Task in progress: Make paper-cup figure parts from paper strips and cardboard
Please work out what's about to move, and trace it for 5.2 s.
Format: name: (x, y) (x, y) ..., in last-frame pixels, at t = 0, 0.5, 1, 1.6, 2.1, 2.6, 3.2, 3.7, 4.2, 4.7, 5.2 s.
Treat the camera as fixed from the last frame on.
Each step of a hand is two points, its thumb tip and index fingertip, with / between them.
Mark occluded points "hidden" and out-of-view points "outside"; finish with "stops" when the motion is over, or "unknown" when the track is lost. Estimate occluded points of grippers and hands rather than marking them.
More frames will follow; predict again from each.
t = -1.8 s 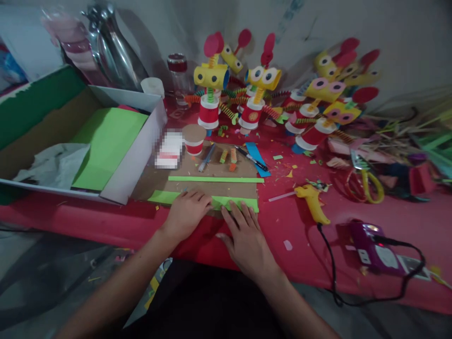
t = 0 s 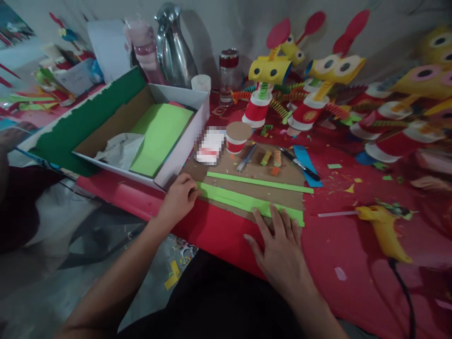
wide folded green paper strip: (245, 202) (244, 203) (243, 202) (243, 203) (247, 204) (246, 205) (219, 205) (234, 210) (243, 205) stops
left hand: (198, 190)/(195, 194) (203, 202)/(217, 199) (218, 219)/(225, 199) (216, 219)/(221, 199) (216, 219)/(212, 193) (216, 219)/(211, 194) (233, 210)/(235, 210) (238, 215)/(242, 216) (250, 219)/(253, 214) (253, 217)/(250, 216) (259, 217)/(254, 216)
right hand: (249, 233)/(255, 210) (249, 233)/(255, 210) (248, 232)/(252, 209) (269, 238)/(278, 215) (294, 236)/(310, 220) (283, 201)/(287, 189) (250, 272)/(252, 259) (283, 223)/(273, 216) (278, 227)/(272, 217) (280, 225)/(273, 219) (282, 219)/(277, 220)

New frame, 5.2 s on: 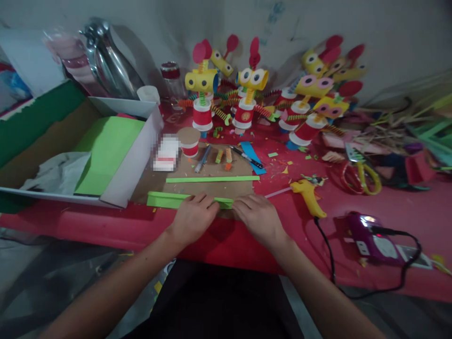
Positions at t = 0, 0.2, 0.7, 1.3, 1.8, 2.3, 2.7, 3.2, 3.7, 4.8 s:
left hand: (217, 210)/(214, 210) (217, 204)/(215, 204) (216, 202)/(215, 200) (213, 206)/(232, 204) (216, 209)/(226, 208) (194, 202)/(194, 205) (165, 198)/(164, 202) (161, 199)/(161, 201) (191, 202)/(190, 204) (157, 199)/(154, 205)
right hand: (236, 207)/(234, 209) (238, 205)/(237, 207) (246, 205)/(245, 207) (248, 205)/(248, 204) (232, 219)/(231, 198) (224, 225)/(225, 201) (223, 225)/(225, 201) (224, 225)/(223, 203) stops

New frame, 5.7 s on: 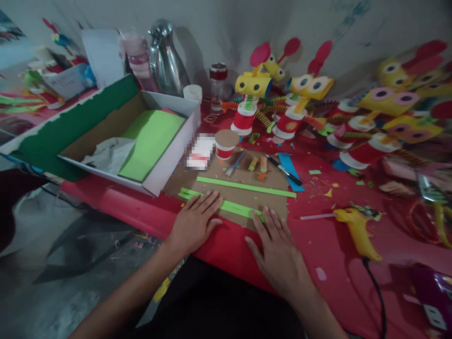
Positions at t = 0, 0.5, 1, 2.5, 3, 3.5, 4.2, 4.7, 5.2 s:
yellow hot glue gun: (357, 227) (357, 227) (357, 227) (357, 227) (357, 227) (357, 227) (357, 227) (360, 221) (400, 233)
left hand: (220, 219)/(224, 199) (205, 210)/(203, 190) (249, 218)/(246, 220) (227, 211)/(232, 208) (212, 205)/(216, 207) (218, 208)/(219, 208) (249, 205)/(260, 203) (252, 206)/(260, 205) (254, 206)/(256, 206)
right hand: (249, 237)/(253, 213) (248, 236)/(253, 212) (278, 227)/(269, 219) (260, 217)/(254, 218) (266, 215)/(256, 212) (271, 211)/(260, 202) (286, 208)/(279, 203) (359, 228)/(377, 218) (376, 237)/(373, 229)

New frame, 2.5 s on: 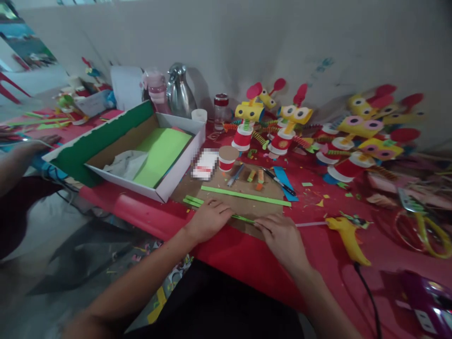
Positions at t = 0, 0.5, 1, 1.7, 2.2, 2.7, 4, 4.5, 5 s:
yellow hot glue gun: (347, 234) (347, 234) (347, 234) (347, 234) (349, 229) (378, 236) (290, 228) (299, 228) (299, 227)
left hand: (229, 217)/(234, 215) (216, 210)/(219, 213) (221, 214)/(221, 214) (249, 212)/(259, 211) (252, 212)/(259, 212) (254, 213)/(255, 213) (248, 213)/(253, 215) stops
right hand: (259, 222)/(253, 225) (264, 221)/(255, 218) (269, 218)/(259, 209) (282, 216)/(276, 211) (348, 234)/(363, 226) (359, 239)/(358, 234) (279, 230)/(278, 246) (289, 230)/(287, 247) (287, 230)/(286, 245)

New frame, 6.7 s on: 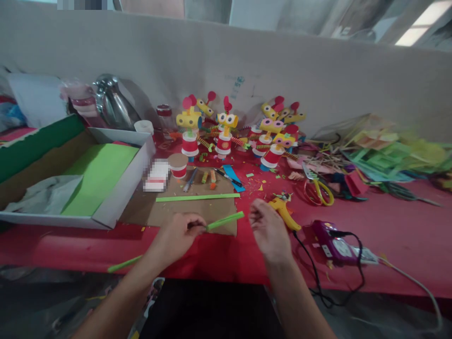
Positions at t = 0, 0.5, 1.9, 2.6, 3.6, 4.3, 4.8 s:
wide folded green paper strip: (182, 238) (173, 230) (182, 224) stops
yellow hot glue gun: (283, 210) (283, 210) (261, 223) (249, 213) (233, 217) (241, 212) (254, 207)
left hand: (202, 225)/(206, 229) (194, 226)/(203, 227) (201, 216)/(204, 216) (201, 216)/(204, 216) (198, 219)/(203, 217) (196, 221)/(202, 215) (200, 220)/(203, 217)
right hand: (257, 202)/(257, 202) (219, 224)/(217, 226) (261, 218)/(251, 227) (245, 213)/(242, 226) (231, 219)/(229, 233) (238, 215)/(241, 232) (250, 210)/(250, 221)

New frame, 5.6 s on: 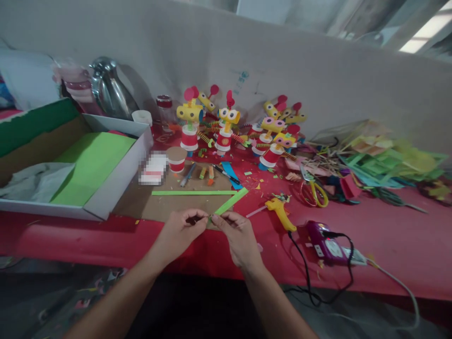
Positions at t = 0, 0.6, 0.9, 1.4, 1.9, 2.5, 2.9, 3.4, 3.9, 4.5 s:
wide folded green paper strip: (200, 228) (180, 237) (184, 221) (182, 210) (199, 201) (213, 225) (197, 230) (198, 209) stops
left hand: (208, 220)/(212, 223) (195, 223)/(199, 225) (195, 225)/(203, 228) (195, 220)/(198, 224) (206, 222)/(204, 223) (203, 244)/(199, 249) (182, 242)/(177, 246) (198, 211)/(205, 208) (196, 213)/(209, 208) (193, 213)/(208, 209)
right hand: (212, 217)/(212, 221) (270, 197)/(269, 195) (216, 226)/(210, 229) (211, 229)/(205, 227) (202, 226)/(198, 229) (214, 217)/(219, 233) (235, 201)/(235, 207) (232, 191)/(236, 193) (218, 211)/(213, 209) (249, 201)/(242, 199)

